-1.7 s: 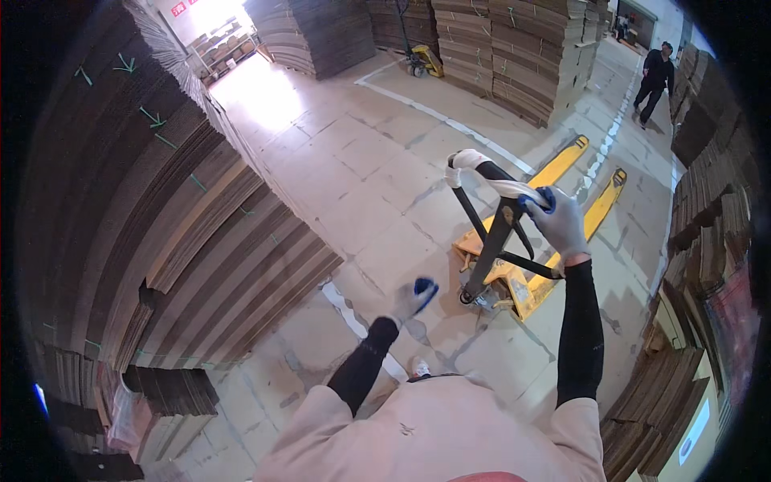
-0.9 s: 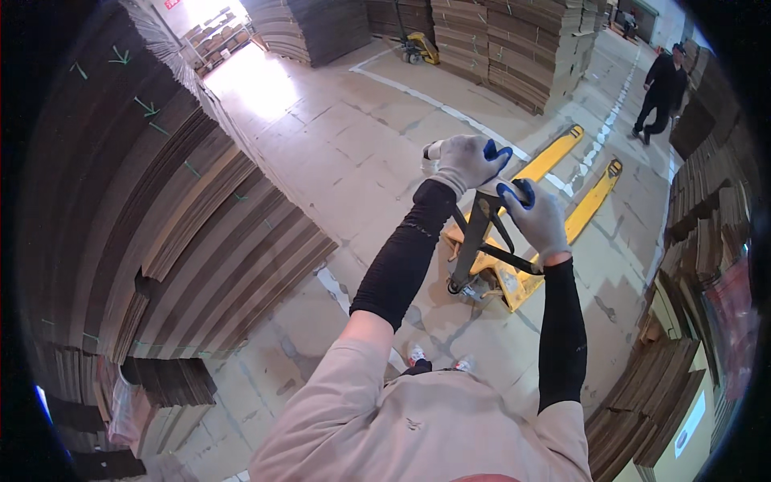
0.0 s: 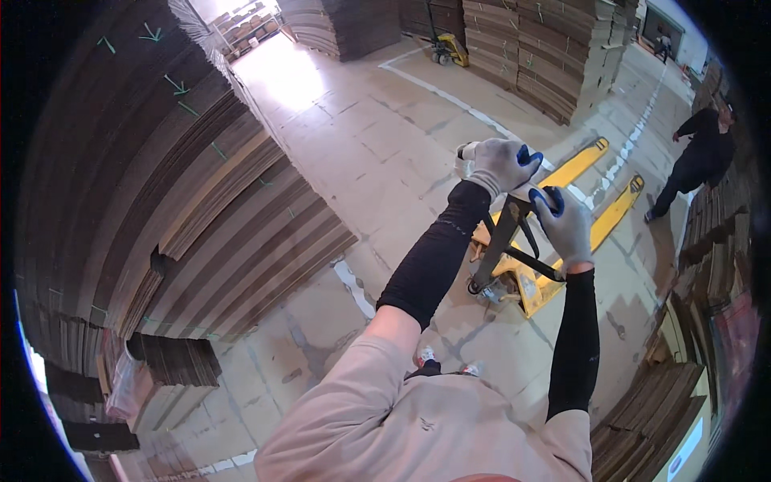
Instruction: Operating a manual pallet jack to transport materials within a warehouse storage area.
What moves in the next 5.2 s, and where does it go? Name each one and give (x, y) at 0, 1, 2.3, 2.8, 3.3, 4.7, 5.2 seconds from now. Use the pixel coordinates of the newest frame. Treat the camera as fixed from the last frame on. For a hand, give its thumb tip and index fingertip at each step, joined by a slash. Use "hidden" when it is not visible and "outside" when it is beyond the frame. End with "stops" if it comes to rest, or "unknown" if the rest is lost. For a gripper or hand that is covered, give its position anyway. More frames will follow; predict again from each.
yellow manual pallet jack with white-taped handle: (520, 255) (553, 266) (557, 279) (550, 276) (554, 283) (546, 274) (551, 274)
left hand: (539, 158)/(520, 160) (526, 156)/(509, 160) (523, 156)/(507, 157) (519, 156)/(507, 157) (517, 153)/(504, 154) (535, 163)/(512, 156) (531, 162)/(507, 159)
right hand: (539, 195)/(550, 192) (530, 197)/(541, 199) (531, 194)/(541, 202) (531, 194)/(542, 195) (532, 192)/(543, 198) (539, 219)/(554, 212) (539, 217)/(553, 209)

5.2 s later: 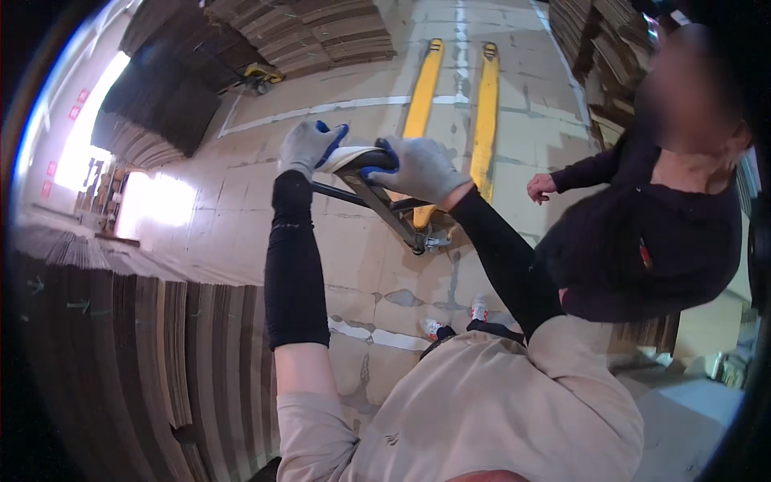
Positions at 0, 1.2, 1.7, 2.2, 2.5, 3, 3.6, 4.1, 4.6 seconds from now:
yellow manual pallet jack with white-taped handle: (440, 202) (435, 206) (385, 256) (413, 309) (420, 330) (399, 395) (415, 481) outside outside
left hand: (345, 127)/(328, 142) (323, 134)/(316, 148) (325, 361)/(318, 344) (372, 402)/(360, 387) (378, 417)/(368, 403) (392, 462)/(383, 453) outside outside outside
right hand: (376, 171)/(387, 151) (394, 180)/(395, 165) (402, 390)/(405, 372) (440, 402)/(443, 393) (443, 416)/(446, 407) (453, 461)/(458, 454) outside outside outside

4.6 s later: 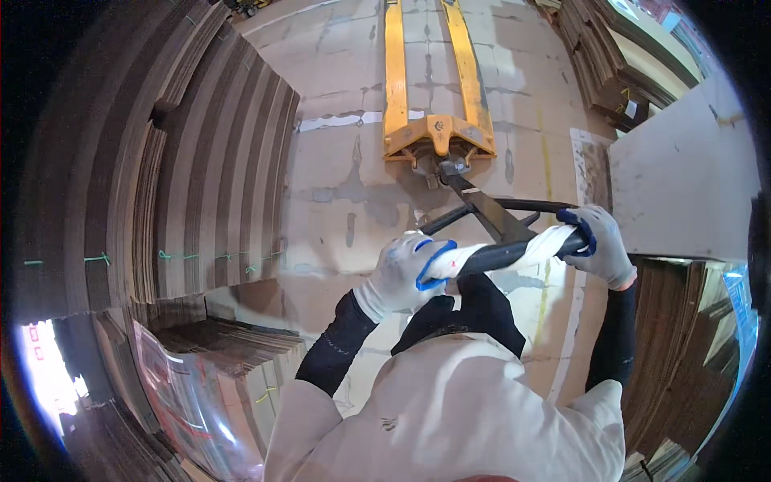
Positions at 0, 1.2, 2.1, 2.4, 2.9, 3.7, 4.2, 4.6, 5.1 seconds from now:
yellow manual pallet jack with white-taped handle: (440, 137) (463, 336) (496, 375) (504, 363) (522, 340) (578, 298) (636, 280) (663, 249) (652, 167)
left hand: (444, 279)/(450, 245) (454, 344)/(452, 328) (413, 280)/(419, 257) (442, 198)/(441, 188) (507, 199)/(513, 196) (622, 264)/(633, 256) (642, 227)/(643, 217) (655, 195)/(651, 187) (658, 137)/(656, 129)
right hand: (572, 253)/(572, 215) (600, 342)/(630, 335) (463, 436)/(488, 425) (425, 434)/(443, 420) (449, 436)/(460, 428) (626, 393)/(640, 390) (686, 322)/(694, 316) (708, 251)/(712, 244) (705, 186)/(708, 181)

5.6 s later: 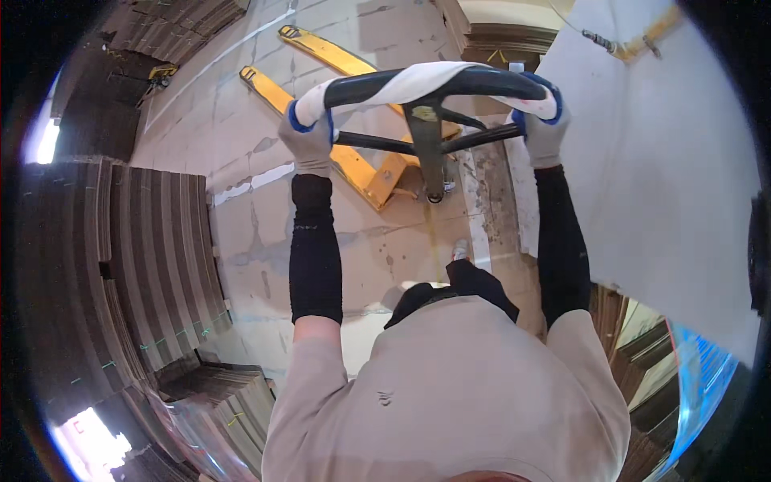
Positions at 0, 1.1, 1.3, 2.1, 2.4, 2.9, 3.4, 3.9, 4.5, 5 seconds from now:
yellow manual pallet jack with white-taped handle: (404, 163) (366, 16) (364, 6) outside outside outside outside outside outside outside
left hand: (323, 102)/(314, 103) outside outside outside outside outside outside outside outside outside
right hand: (524, 93)/(531, 77) outside outside outside outside outside outside outside outside outside

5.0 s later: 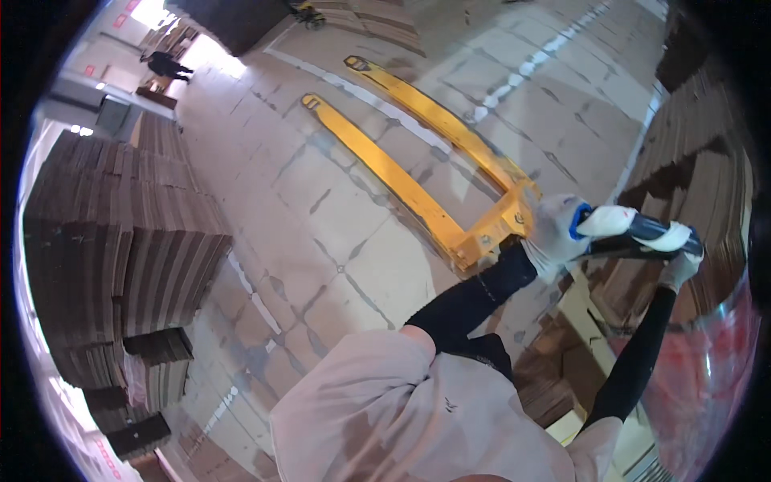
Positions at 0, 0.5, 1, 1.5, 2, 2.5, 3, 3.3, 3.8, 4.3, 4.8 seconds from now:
yellow manual pallet jack with white-taped handle: (500, 227) (510, 168) (493, 129) (460, 91) (431, 56) (373, 55) (342, 48) (338, 31) (322, 25) (306, 23) (310, 15)
left hand: (591, 223)/(587, 211) (604, 174)/(598, 158) (580, 127)/(567, 113) (511, 90)/(493, 83) (396, 83)/(386, 84) (338, 71)/(330, 72) (300, 66)/(294, 67) (279, 58)/(275, 58) (273, 45)/(269, 45) (274, 39)/(270, 39) (265, 35)/(261, 41)
right hand: (690, 237)/(693, 227) (667, 128)/(661, 119) (591, 44)/(581, 40) (513, 12)/(504, 12) (439, 12)/(435, 5) (411, 5)/outside (380, 5)/(379, 1) (361, 7)/(361, 1) outside outside outside

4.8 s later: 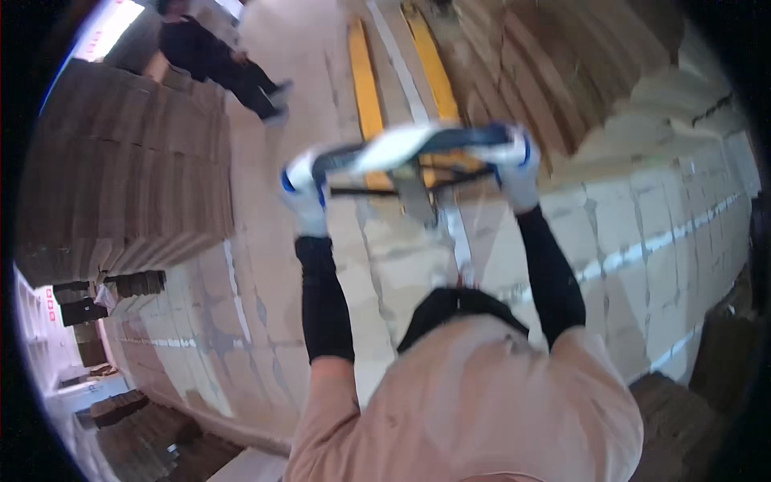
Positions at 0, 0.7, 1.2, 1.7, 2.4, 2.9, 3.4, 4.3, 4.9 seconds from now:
yellow manual pallet jack with white-taped handle: (419, 175) (396, 157) (388, 140) (383, 140) (382, 141) (386, 139) (390, 129) (386, 51) (345, 27)
left hand: (309, 165)/(302, 159) (323, 148)/(312, 143) (328, 163)/(320, 156) (334, 147)/(323, 142) (335, 133)/(325, 128) (333, 140)/(324, 134) (333, 101)/(326, 98) (319, 80)/(311, 79) (305, 39)/(300, 37)
right hand: (494, 142)/(498, 127) (499, 127)/(505, 111) (512, 141)/(518, 129) (504, 125)/(513, 111) (500, 108)/(506, 97) (497, 117)/(505, 104) (490, 66)/(491, 59) (439, 16)/(439, 7) (417, 6)/outside

